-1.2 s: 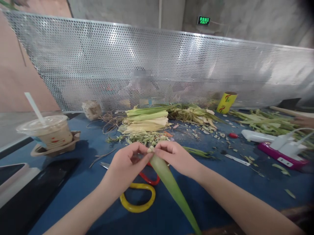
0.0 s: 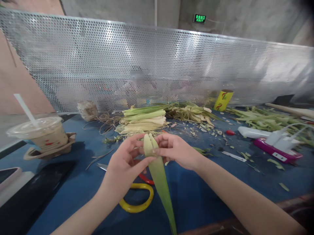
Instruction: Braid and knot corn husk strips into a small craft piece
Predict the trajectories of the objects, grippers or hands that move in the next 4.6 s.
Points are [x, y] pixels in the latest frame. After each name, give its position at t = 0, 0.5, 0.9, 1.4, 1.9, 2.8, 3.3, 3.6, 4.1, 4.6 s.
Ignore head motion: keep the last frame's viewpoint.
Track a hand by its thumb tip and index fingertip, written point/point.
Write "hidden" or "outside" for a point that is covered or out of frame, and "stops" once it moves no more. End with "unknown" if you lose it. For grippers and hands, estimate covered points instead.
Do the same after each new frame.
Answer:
green corn husk strips: [160, 180] [166, 165] [171, 210] [177, 162] [166, 150] [171, 161] stops
pale yellow corn husk: hidden hidden hidden hidden hidden hidden hidden hidden [141, 121] [137, 130]
left hand: [152, 154]/[144, 138] [161, 179]/[165, 160] unknown
right hand: [152, 155]/[155, 147] [166, 128]/[172, 131] [218, 102]/[221, 107] [180, 132]/[179, 134] [169, 155]/[166, 145] [159, 118]/[158, 113] [149, 129]/[148, 125] [148, 129]/[148, 125] [147, 120]/[148, 118] [146, 126]/[151, 127]

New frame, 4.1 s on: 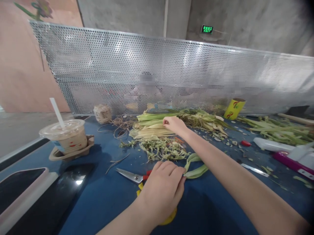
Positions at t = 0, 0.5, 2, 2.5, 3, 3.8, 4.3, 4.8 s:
scissors with red and yellow handles: [142, 180] [142, 180] [142, 180] [142, 180] [142, 180] [142, 180] [151, 183] [201, 158]
pale yellow corn husk: [156, 126] [161, 135] [178, 155] [177, 165] [178, 168] [167, 128] [157, 118] [163, 117]
left hand: [182, 178]/[187, 176] [163, 150]/[153, 133] [175, 161]/[174, 179] [171, 156]/[168, 170] [176, 158]/[172, 175] [163, 144]/[161, 146] [156, 140]/[154, 138] [143, 136]/[142, 132]
right hand: [163, 126]/[163, 123] [171, 132]/[174, 133] [178, 156]/[175, 148] [183, 163]/[179, 165] [180, 145]/[181, 150] [173, 164]/[172, 156] [164, 183]/[159, 177] [201, 163]/[206, 161]

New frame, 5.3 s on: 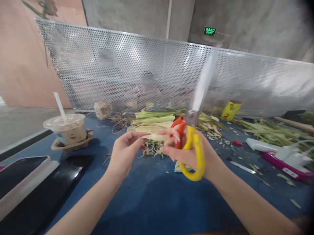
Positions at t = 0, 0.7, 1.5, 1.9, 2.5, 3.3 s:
scissors with red and yellow handles: [190, 127] [176, 134] [189, 147] [188, 149] [187, 150] [177, 164]
pale yellow corn husk: [157, 137] [157, 170] [147, 145] [151, 147] [151, 150] [119, 137]
left hand: [148, 137]/[146, 136] [162, 145]/[159, 145] [153, 138]/[148, 150] [156, 141]/[152, 152] [159, 145]/[156, 155] [121, 119]/[126, 125]
right hand: [162, 149]/[175, 144] [162, 148]/[172, 144] [184, 155]/[191, 156] [182, 157]/[192, 160] [181, 159]/[195, 162] [175, 175]/[183, 170]

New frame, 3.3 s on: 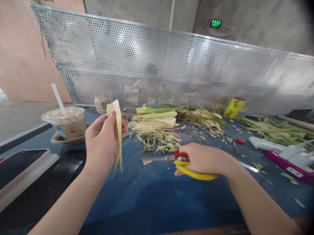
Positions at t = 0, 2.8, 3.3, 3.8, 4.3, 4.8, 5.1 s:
scissors with red and yellow handles: [178, 161] [157, 177] stops
pale yellow corn husk: [117, 131] [140, 153] [161, 153] [172, 151] [168, 152] [166, 160] [170, 158]
left hand: [120, 112]/[126, 118] [148, 134]/[150, 135] [154, 137]/[155, 145] [165, 145]/[161, 144] [159, 140]/[157, 145] [157, 144]/[159, 145] [159, 143]/[157, 146]
right hand: [176, 171]/[184, 166] [156, 133]/[157, 135] [162, 138]/[164, 142] [166, 136]/[167, 138] [163, 136]/[165, 140] [163, 142]/[161, 148] [164, 142]/[162, 146]

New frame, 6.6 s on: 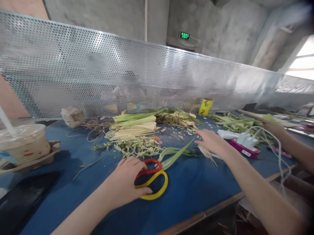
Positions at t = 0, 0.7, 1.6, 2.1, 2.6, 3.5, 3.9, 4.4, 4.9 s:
scissors with red and yellow handles: [143, 179] [142, 173] [189, 184] [190, 168] [187, 160] stops
green corn husk strips: [174, 156] [171, 160] [194, 118] [194, 131] [186, 139] [136, 169] [143, 176] [143, 170] [143, 166]
left hand: [149, 187]/[147, 175] [141, 177]/[145, 167] [187, 195]/[195, 184] [190, 166]/[191, 168] [165, 172]/[167, 171] [133, 148]/[135, 151] [134, 150]/[135, 148] [131, 151]/[134, 151] [133, 151]/[132, 153]

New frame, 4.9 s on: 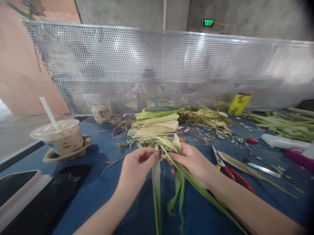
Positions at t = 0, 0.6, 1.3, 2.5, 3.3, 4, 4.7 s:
green corn husk strips: [181, 178] [177, 189] [174, 192] [175, 190] [182, 186] [178, 201] [184, 198]
left hand: [160, 153]/[159, 155] [164, 158]/[166, 162] [163, 156]/[169, 161] [157, 152]/[154, 155] [159, 154]/[157, 159] [161, 155]/[157, 158] [162, 153]/[162, 159]
right hand: [166, 154]/[170, 153] [170, 164]/[174, 159] [171, 169]/[177, 164] [174, 144]/[174, 159] [172, 155]/[181, 163] [171, 162]/[172, 171] [174, 163]/[185, 167]

